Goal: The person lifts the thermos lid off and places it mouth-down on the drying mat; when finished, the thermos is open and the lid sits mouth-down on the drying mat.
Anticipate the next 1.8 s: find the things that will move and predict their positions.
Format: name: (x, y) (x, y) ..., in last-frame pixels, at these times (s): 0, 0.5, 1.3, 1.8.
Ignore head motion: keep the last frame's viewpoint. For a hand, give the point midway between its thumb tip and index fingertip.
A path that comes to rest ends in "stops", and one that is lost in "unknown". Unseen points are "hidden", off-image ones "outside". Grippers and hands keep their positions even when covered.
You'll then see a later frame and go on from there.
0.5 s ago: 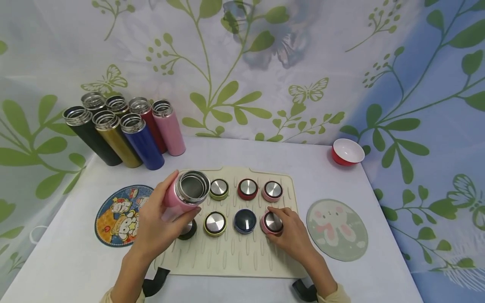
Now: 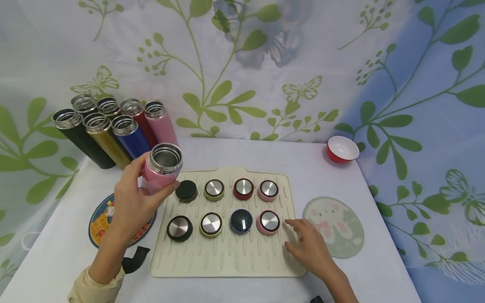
pink thermos body: (160, 171) (151, 151) (160, 145) (161, 143)
left hand: (168, 169) (153, 144) (159, 140) (159, 138)

